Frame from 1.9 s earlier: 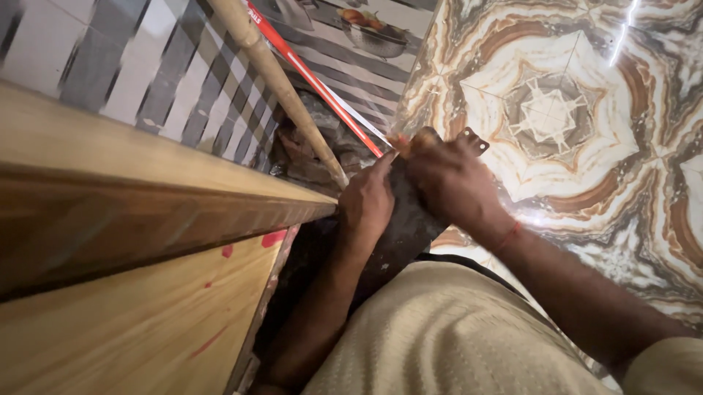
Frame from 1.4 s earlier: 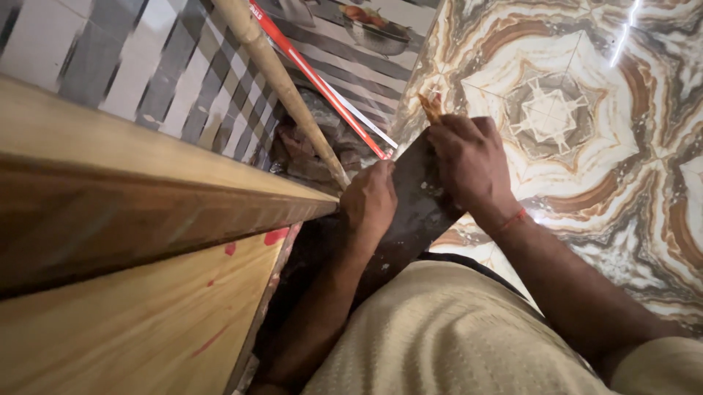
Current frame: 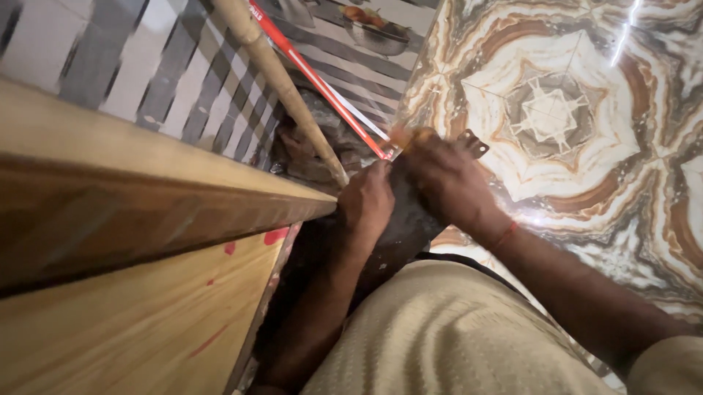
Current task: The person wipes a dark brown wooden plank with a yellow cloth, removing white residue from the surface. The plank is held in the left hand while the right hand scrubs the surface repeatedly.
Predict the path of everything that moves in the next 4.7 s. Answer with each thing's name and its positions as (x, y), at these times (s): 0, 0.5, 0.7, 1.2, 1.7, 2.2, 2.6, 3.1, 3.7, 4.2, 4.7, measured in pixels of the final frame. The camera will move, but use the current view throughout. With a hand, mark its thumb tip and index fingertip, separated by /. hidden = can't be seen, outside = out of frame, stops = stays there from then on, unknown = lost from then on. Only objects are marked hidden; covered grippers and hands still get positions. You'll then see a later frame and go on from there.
yellow-orange cloth: (406, 139) (403, 145) (428, 117) (415, 144) (411, 141) (433, 112) (431, 114) (417, 167) (460, 158) (478, 172) (442, 200)
right hand: (422, 182)/(408, 159) (413, 175)/(395, 151) (442, 152)/(432, 132) (422, 180)/(406, 152) (422, 177)/(406, 148) (435, 158)/(429, 136) (434, 158)/(425, 145) (421, 215)/(406, 192) (478, 199)/(459, 195) (484, 199)/(476, 179) (439, 225)/(430, 212)

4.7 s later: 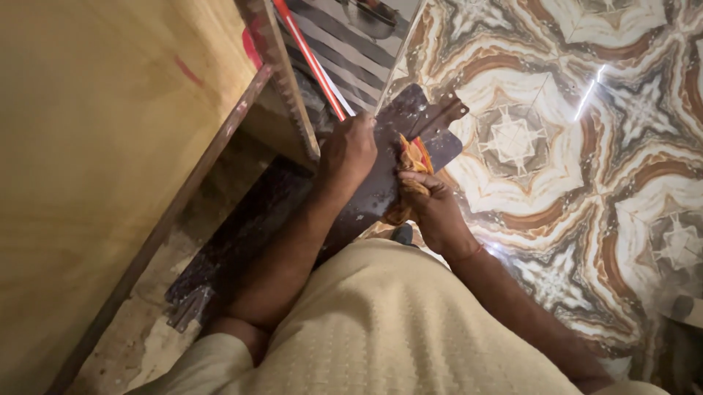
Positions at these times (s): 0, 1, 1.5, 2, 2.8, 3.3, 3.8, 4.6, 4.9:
dark brown plank with metal bracket: (371, 192) (387, 184) (384, 182) (378, 189) (380, 190) (381, 190) (377, 190) (377, 185) (376, 184)
yellow-orange cloth: (413, 167) (477, 133) (437, 137) (393, 151) (375, 149) (373, 148) (374, 157) (429, 140) (447, 130)
left hand: (373, 121)/(371, 117) (362, 150)/(353, 159) (357, 150)/(354, 155) (355, 154)/(353, 158) (353, 161)/(354, 156) stops
right hand: (406, 191)/(399, 178) (483, 155)/(476, 117) (428, 165)/(420, 142) (399, 190)/(387, 163) (369, 189)/(360, 164) (374, 177)/(363, 162) (380, 180)/(371, 159) (418, 163)/(411, 139) (439, 157)/(438, 139)

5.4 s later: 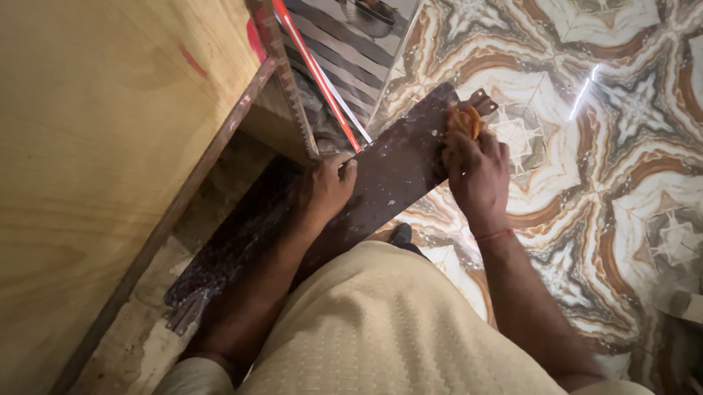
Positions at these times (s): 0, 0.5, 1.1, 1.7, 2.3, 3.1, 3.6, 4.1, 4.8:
dark brown plank with metal bracket: (379, 184) (408, 143) (430, 51) (376, 116) (316, 188) (279, 211) (279, 212) (287, 204) (299, 202)
yellow-orange cloth: (462, 124) (504, 107) (445, 115) (396, 162) (346, 182) (319, 191) (317, 194) (323, 169) (319, 189)
left hand: (354, 161)/(350, 156) (364, 136)/(362, 134) (367, 106)/(361, 97) (391, 93)/(356, 11) (304, 194)/(297, 181) (254, 231)/(258, 180) (252, 217)/(258, 176) (261, 230)/(254, 175) (270, 241)/(265, 165)
right hand: (447, 152)/(444, 131) (483, 136)/(497, 108) (428, 139)/(435, 130) (398, 173)/(399, 172) (348, 186)/(351, 187) (323, 199)/(323, 203) (326, 197)/(319, 204) (330, 191)/(328, 181) (327, 213)/(324, 192)

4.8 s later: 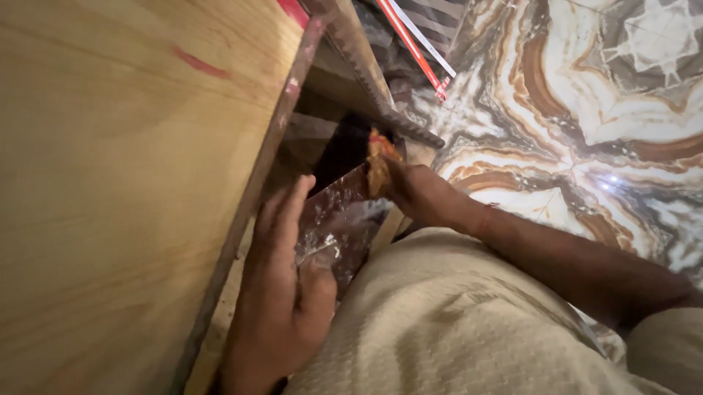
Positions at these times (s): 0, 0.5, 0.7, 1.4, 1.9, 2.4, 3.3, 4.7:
dark brown plank with metal bracket: (343, 219) (339, 220) (350, 213) (342, 213) (339, 217) (332, 217) (320, 224) (282, 236)
yellow-orange cloth: (380, 162) (368, 175) (396, 148) (394, 156) (391, 162) (391, 172) (346, 186) (335, 181)
left hand: (314, 267)/(299, 180) (316, 261)/(310, 185) (323, 263)/(316, 186) (314, 252)/(308, 184) (308, 241)/(302, 178) (300, 225)/(295, 169) (291, 202)/(286, 149) (230, 194)/(230, 131)
right hand: (390, 190)/(386, 165) (382, 185)/(376, 170) (390, 153)/(389, 155) (391, 166)/(387, 161) (384, 169)/(389, 168) (388, 180)/(392, 176) (358, 205)/(351, 180) (335, 212)/(324, 181)

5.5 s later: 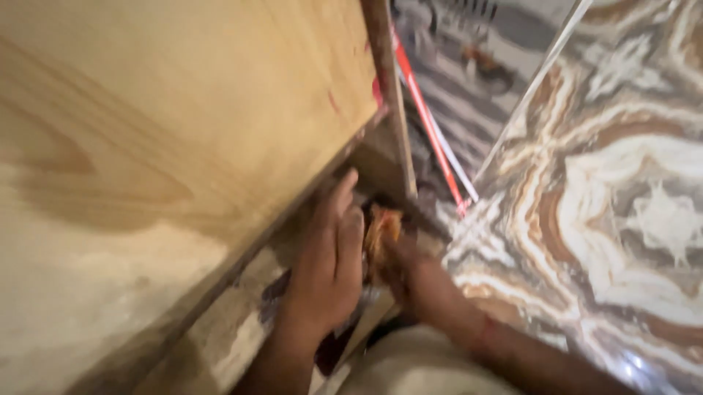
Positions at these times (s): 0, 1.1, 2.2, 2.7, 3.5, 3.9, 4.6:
dark brown plank with metal bracket: (362, 258) (356, 280) (347, 293) (350, 294) (352, 283) (335, 298) (373, 264)
yellow-orange cloth: (381, 236) (376, 235) (361, 296) (361, 331) (400, 272) (412, 273) (472, 245)
left hand: (352, 217)/(350, 176) (346, 236)/(356, 208) (320, 252)/(345, 237) (333, 252)/(356, 238) (324, 290)/(319, 263) (261, 333)/(269, 298) (385, 270)/(362, 223)
right hand: (383, 266)/(376, 229) (382, 262)/(372, 233) (374, 344)/(363, 311) (366, 351)/(345, 345) (399, 277)/(399, 264) (416, 255)/(407, 251) (464, 233)/(493, 216)

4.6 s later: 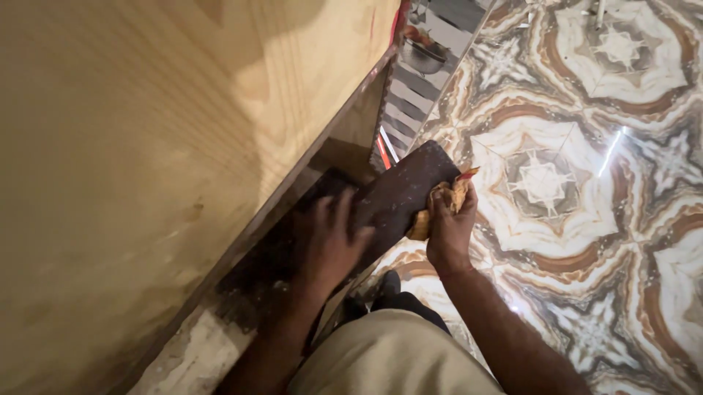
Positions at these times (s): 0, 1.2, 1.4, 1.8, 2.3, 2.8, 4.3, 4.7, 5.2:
dark brown plank with metal bracket: (357, 228) (342, 237) (342, 235) (356, 222) (370, 202) (369, 205) (367, 216) stops
yellow-orange cloth: (442, 204) (440, 158) (412, 167) (453, 146) (428, 170) (428, 173) (415, 166) (436, 174) (457, 172)
left hand: (371, 230)/(347, 189) (404, 254)/(392, 187) (403, 252)/(394, 186) (406, 245)/(399, 177) (409, 234)/(401, 165) (405, 234)/(398, 172) (402, 247)/(402, 180) (402, 244)/(397, 183) (400, 244)/(394, 182)
right hand: (435, 194)/(458, 177) (437, 180)/(440, 149) (425, 189)/(418, 156) (445, 169)/(451, 138) (436, 193)/(430, 163) (438, 199)/(432, 168) (421, 187)/(422, 158) (439, 195)/(438, 166) (448, 193)/(451, 169)

